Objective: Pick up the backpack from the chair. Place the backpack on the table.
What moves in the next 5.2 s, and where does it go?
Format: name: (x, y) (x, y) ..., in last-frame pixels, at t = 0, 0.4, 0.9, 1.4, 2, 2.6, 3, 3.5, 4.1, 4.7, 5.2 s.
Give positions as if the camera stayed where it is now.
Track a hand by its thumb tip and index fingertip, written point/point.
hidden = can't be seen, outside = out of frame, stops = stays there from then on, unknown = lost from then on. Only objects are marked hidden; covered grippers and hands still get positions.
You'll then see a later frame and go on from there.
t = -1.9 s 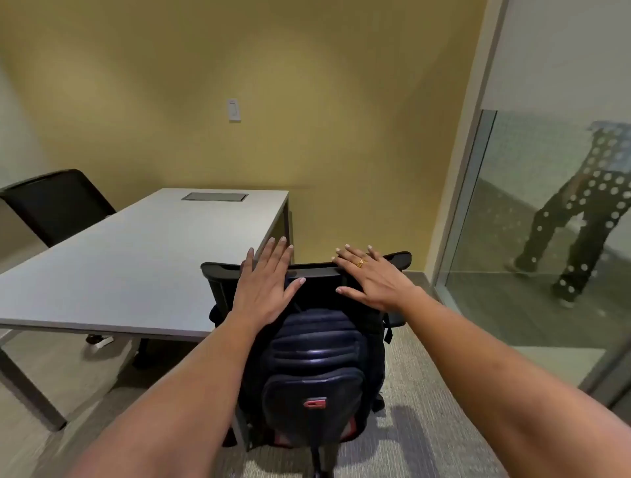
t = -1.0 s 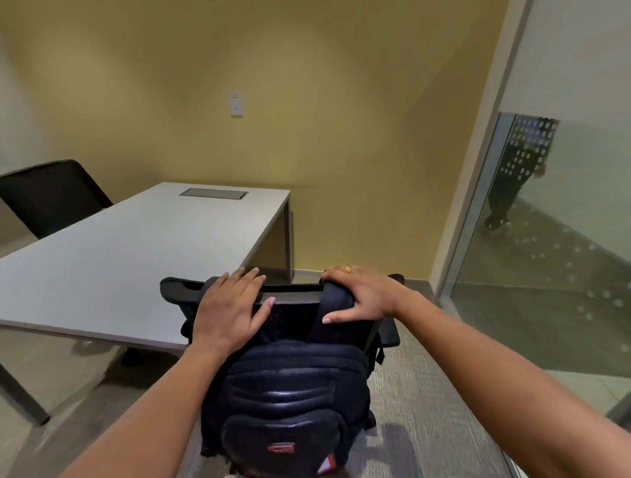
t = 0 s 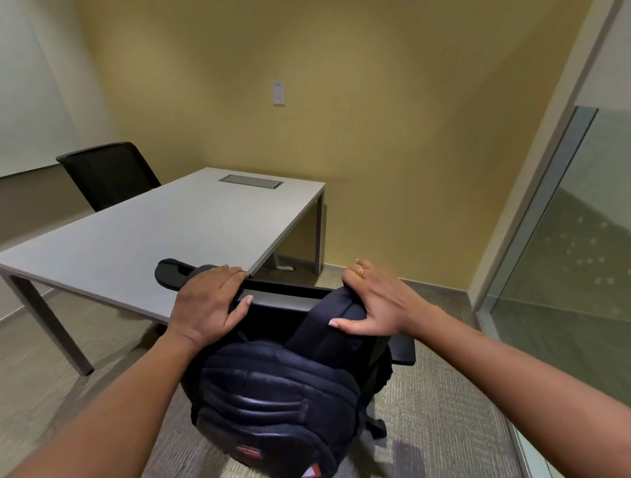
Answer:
black backpack with red logo: (276, 396) (278, 395) (285, 395) (279, 402) (264, 414) (233, 410) (211, 402) (212, 394) (205, 395) (206, 430) outside
left hand: (253, 285)/(240, 284) (245, 289)/(237, 281) (253, 293)/(245, 286) (262, 292)/(250, 286) (221, 346)/(259, 282) (176, 319)/(220, 269) (152, 316)/(183, 257) (146, 310)/(185, 252) (141, 316)/(147, 271) (139, 317)/(127, 270) (177, 369)/(209, 255)
right hand: (330, 321)/(356, 292) (354, 344)/(347, 280) (360, 340)/(372, 291) (367, 353)/(381, 296) (373, 369)/(361, 292) (334, 374)/(338, 297) (309, 365)/(322, 291) (294, 359)/(308, 291) (294, 354)/(316, 295) (315, 335)/(341, 263) (360, 296)/(404, 174)

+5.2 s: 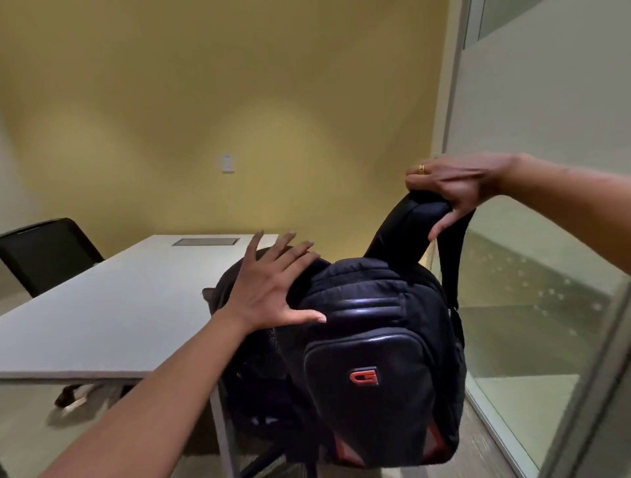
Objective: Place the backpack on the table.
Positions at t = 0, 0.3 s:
black backpack with red logo: (367, 357) (424, 361)
left hand: (325, 319)/(315, 256) (412, 316)/(402, 269)
right hand: (429, 240)/(423, 194) (508, 228)/(503, 179)

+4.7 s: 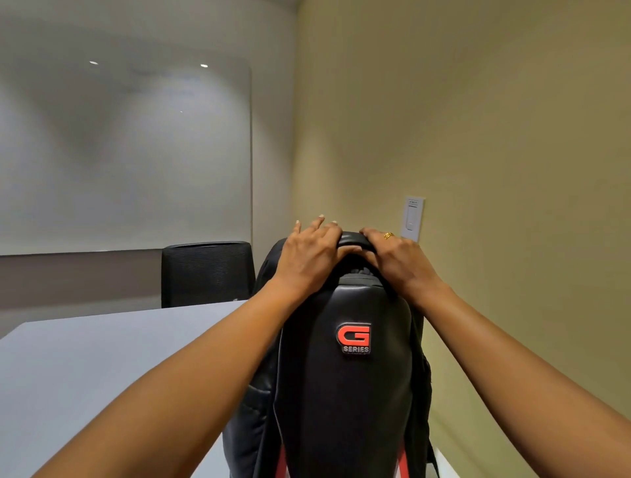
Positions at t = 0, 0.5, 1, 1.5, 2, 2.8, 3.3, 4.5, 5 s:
black backpack with red logo: (337, 363) (325, 331) (323, 327) (312, 327) (329, 325) (321, 330) (322, 335) (374, 330) (396, 329)
left hand: (352, 245)/(332, 231) (327, 261)/(324, 245) (319, 257)/(313, 246) (292, 259)/(281, 246) (318, 257)/(314, 238) (315, 257)/(298, 238) (322, 256)/(300, 231) (393, 249)/(383, 248) (413, 267)/(411, 251)
right hand: (356, 246)/(362, 229) (332, 263)/(335, 242) (322, 260)/(323, 245) (307, 253)/(301, 242) (346, 262)/(346, 244) (348, 265)/(353, 255) (313, 282)/(334, 264) (409, 297)/(411, 262) (413, 282)/(419, 264)

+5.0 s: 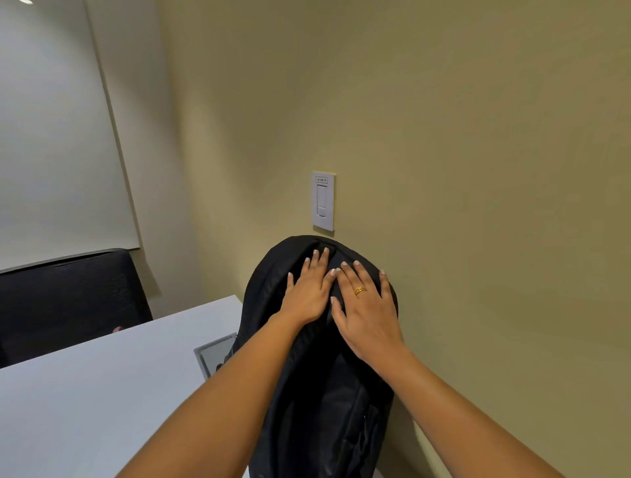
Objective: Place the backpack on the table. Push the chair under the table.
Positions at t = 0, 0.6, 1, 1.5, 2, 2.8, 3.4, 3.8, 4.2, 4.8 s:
black backpack with red logo: (317, 365) (316, 360) (308, 365) (295, 370) (314, 367) (315, 365) (310, 353) stops
left hand: (331, 270)/(325, 247) (279, 296)/(260, 260) (262, 308)/(247, 265) (233, 305)/(219, 265) (285, 347)/(261, 311) (273, 392)/(254, 348) outside/(243, 441) outside unknown
right hand: (332, 296)/(337, 267) (323, 312)/(331, 289) (281, 340)/(287, 361) (255, 340)/(246, 355) (299, 342)/(305, 362) (287, 391)/(288, 349) outside/(289, 443) outside unknown

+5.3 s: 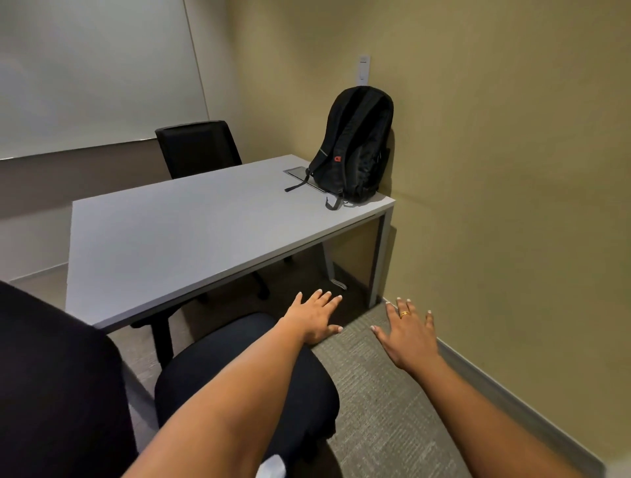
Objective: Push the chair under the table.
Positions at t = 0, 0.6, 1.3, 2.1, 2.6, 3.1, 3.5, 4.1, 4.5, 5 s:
black mesh-back office chair: (182, 389) (182, 389) (182, 389) (182, 389) outside outside outside outside (120, 438) (269, 400)
left hand: (341, 325)/(339, 292) (253, 367)/(267, 317) (70, 320)/(104, 270) outside outside outside outside outside/(47, 269) (142, 339)/(151, 260) (297, 300)/(266, 244)
right hand: (371, 319)/(388, 296) (287, 395)/(322, 358) (36, 348)/(106, 313) outside outside outside outside (40, 370)/(106, 323) (206, 342)/(236, 299) (335, 304)/(344, 267)

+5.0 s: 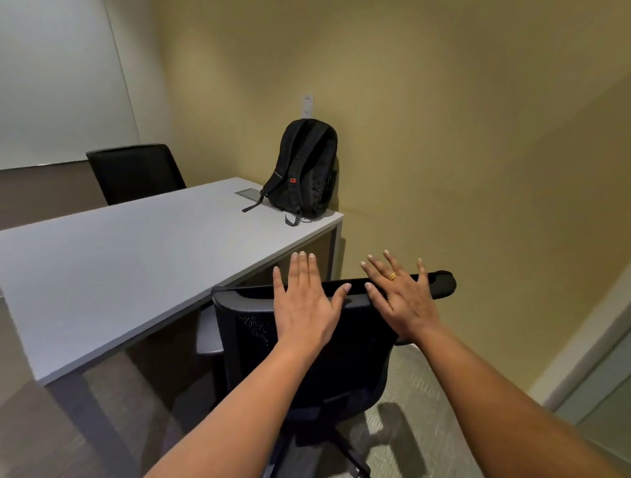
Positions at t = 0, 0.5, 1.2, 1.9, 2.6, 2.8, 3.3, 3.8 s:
black mesh-back office chair: (330, 363) (341, 337) (333, 306) (325, 284) (309, 271) (308, 267) (301, 261) (295, 260)
left hand: (348, 281)/(309, 246) (385, 248)/(346, 224) (389, 219)/(356, 203) (374, 200)/(346, 192) (351, 188)/(325, 182) (349, 185)/(325, 179) (338, 181)/(316, 176) (329, 180)/(308, 174)
right hand: (366, 283)/(362, 259) (398, 250)/(385, 231) (395, 218)/(381, 205) (382, 198)/(366, 189) (359, 185)/(345, 178) (356, 182)/(343, 175) (346, 179)/(335, 172) (339, 179)/(330, 171)

